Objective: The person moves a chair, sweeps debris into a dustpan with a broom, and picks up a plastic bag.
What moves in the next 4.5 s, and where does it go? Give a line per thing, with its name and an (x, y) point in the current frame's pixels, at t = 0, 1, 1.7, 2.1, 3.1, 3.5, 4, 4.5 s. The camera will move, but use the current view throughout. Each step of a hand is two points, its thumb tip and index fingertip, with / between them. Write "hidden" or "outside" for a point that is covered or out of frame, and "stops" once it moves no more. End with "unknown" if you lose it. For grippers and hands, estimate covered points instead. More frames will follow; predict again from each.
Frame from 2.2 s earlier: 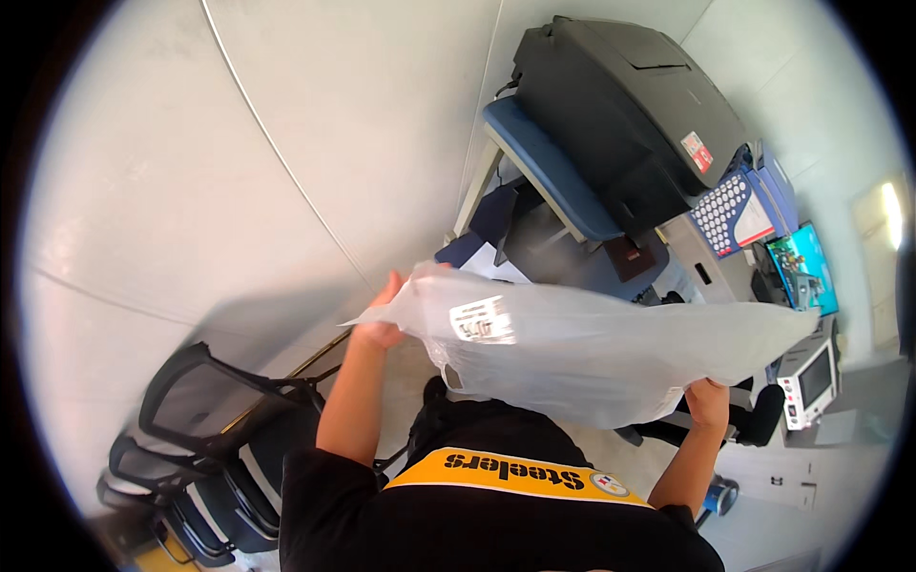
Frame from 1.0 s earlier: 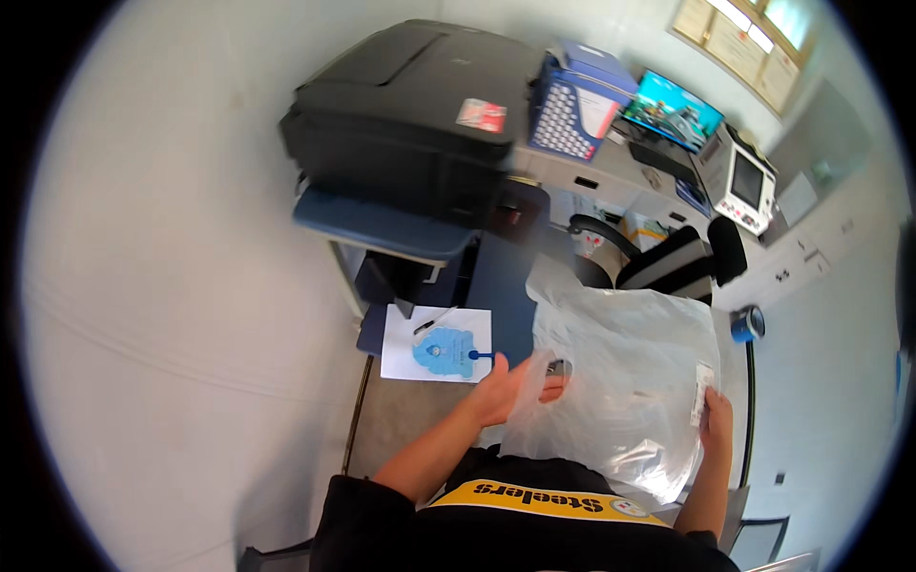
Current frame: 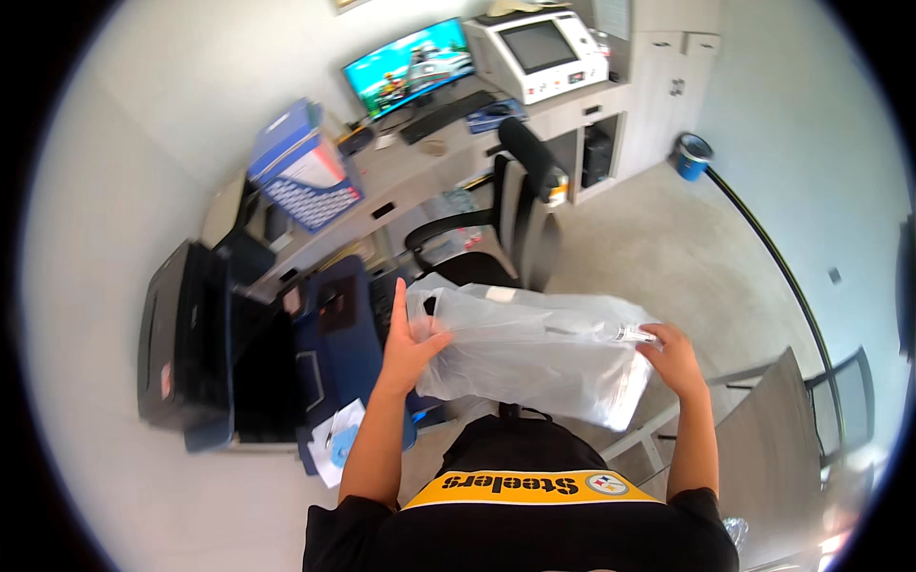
translucent white plastic bag: (532, 350) (729, 232) (789, 202) (809, 192) (871, 265) (887, 303) (898, 353) hidden
left hand: (442, 339)/(399, 288) (719, 210)/(722, 212) (772, 180)/(769, 187) (794, 160)/(796, 160) (865, 249)/(867, 248) (885, 285)/(884, 296) (892, 350)/(890, 360) unknown
right hand: (648, 353)/(646, 329) (743, 259)/(755, 259) (810, 222)/(806, 221) (834, 213)/(836, 209) (874, 280)/(877, 275) (893, 319)/(897, 319) unknown

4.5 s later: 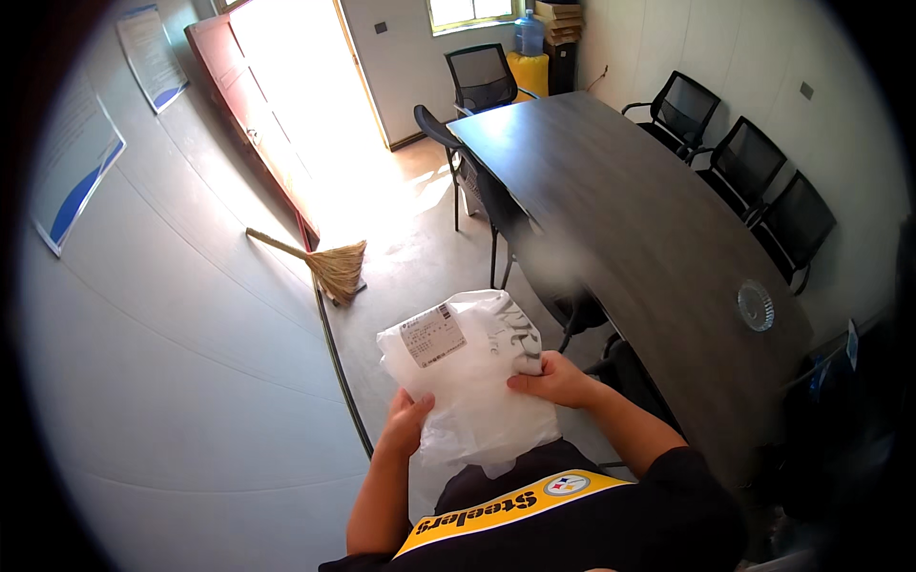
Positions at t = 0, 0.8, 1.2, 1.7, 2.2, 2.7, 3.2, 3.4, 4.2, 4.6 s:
translucent white plastic bag: (469, 375) (395, 223) (372, 172) (358, 131) (365, 111) (363, 115) (379, 115) (377, 129) (397, 162) (396, 242)
left hand: (433, 398)/(433, 374) (335, 245)/(351, 232) (362, 177)/(372, 182) (360, 132)/(364, 135) (354, 103)/(359, 90) (357, 109)/(359, 111) (372, 111)/(380, 114) (371, 123)/(379, 121) (393, 160)/(401, 168) (400, 239)/(408, 241)
right hand: (508, 387)/(499, 379) (422, 201)/(418, 198) (378, 142)/(375, 140) (360, 135)/(360, 121) (365, 109)/(371, 109) (368, 113)/(381, 117) (374, 120)/(382, 124) (376, 135)/(384, 133) (386, 164)/(397, 153) (388, 231)/(405, 243)

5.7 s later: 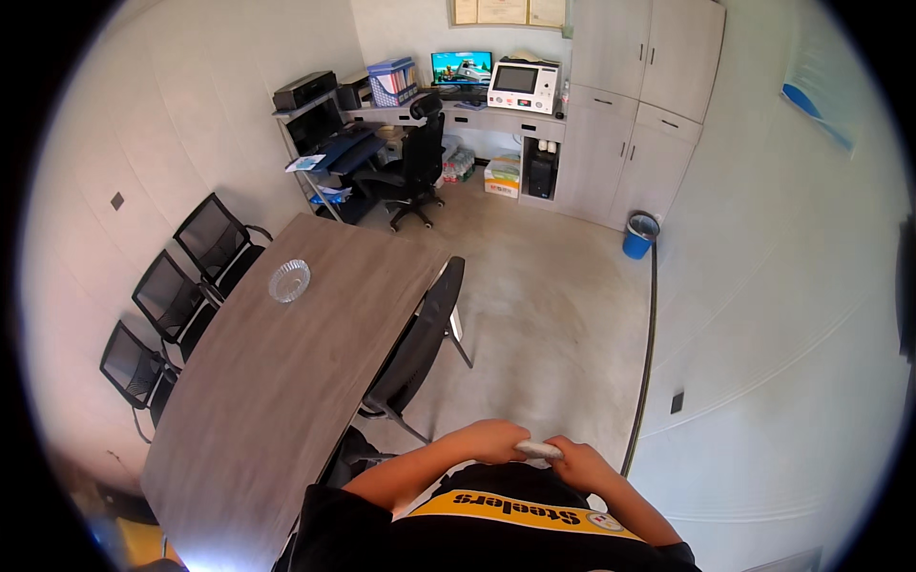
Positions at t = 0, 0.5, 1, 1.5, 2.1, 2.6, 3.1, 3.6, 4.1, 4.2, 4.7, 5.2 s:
translucent white plastic bag: (538, 449) (542, 445) (494, 562) outside outside hidden hidden hidden hidden hidden hidden hidden
left hand: (524, 460)/(521, 451) (542, 462)/(529, 458) outside outside outside unknown
right hand: (551, 459)/(548, 447) (554, 445)/(541, 441) (504, 554)/(489, 553) outside outside unknown

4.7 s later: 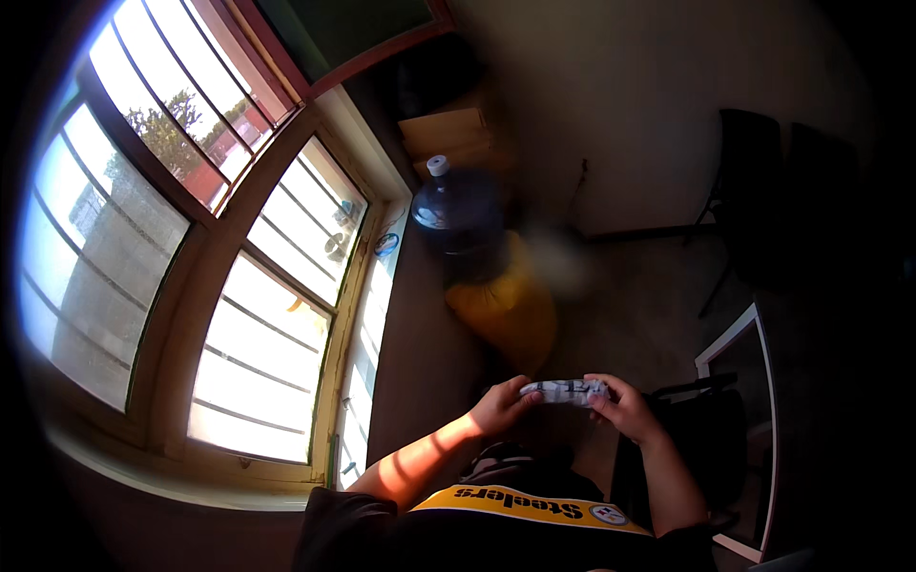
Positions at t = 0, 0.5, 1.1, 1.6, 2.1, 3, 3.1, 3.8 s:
translucent white plastic bag: (565, 392) (607, 262) (543, 122) (493, 91) (474, 88) hidden hidden hidden
left hand: (541, 396)/(537, 392) (587, 256)/(585, 263) (522, 180)/(520, 180) (513, 148)/(510, 150) (522, 147)/(515, 151) (557, 174)/(551, 181) (562, 178)/(556, 184) (663, 301)/(656, 304)
right hand: (592, 399)/(588, 380) (632, 268)/(629, 269) (561, 127)/(559, 131) (507, 95)/(508, 95) (483, 88)/(484, 90) (549, 186)/(549, 192) (553, 191)/(554, 196) (653, 302)/(654, 304)

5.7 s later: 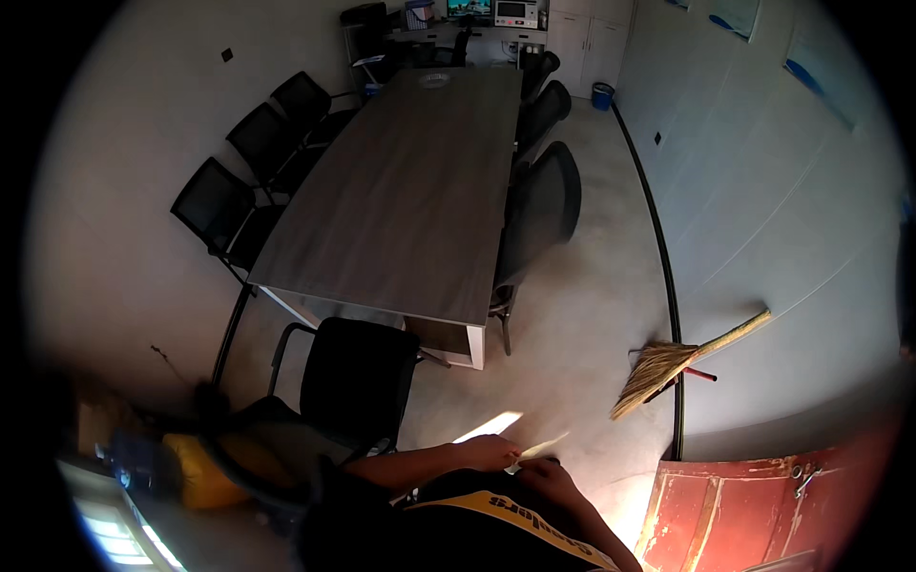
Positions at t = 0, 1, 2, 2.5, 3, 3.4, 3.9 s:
left hand: (516, 459)/(517, 457) (653, 216)/(651, 220) (585, 164)/(585, 167) (581, 132)/(579, 136) (570, 105)/(569, 109) (561, 88)/(560, 90) (539, 73)/(538, 77)
right hand: (525, 475)/(523, 466) (693, 322)/(691, 328) (675, 177)/(675, 180) (643, 143)/(644, 143) (601, 91)/(600, 94) (601, 93)/(602, 95) (578, 84)/(578, 86)

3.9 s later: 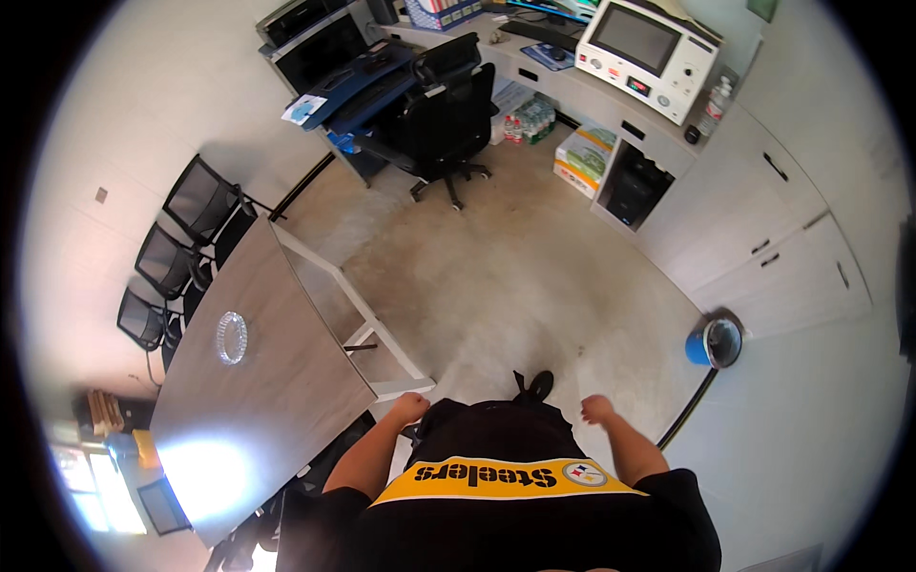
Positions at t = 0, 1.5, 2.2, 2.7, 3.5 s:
black swivel office chair with grey stripes: (437, 124) (437, 124) (430, 137) (465, 167) (428, 130)
left hand: (427, 403)/(425, 406) (371, 314)/(374, 320) (353, 247)/(358, 254) (327, 267)/(329, 275) (337, 270)/(339, 278)
right hand: (581, 408)/(578, 411) (418, 132)/(432, 143) (458, 125)/(466, 127) (523, 157)/(534, 163) (384, 172)/(387, 171)

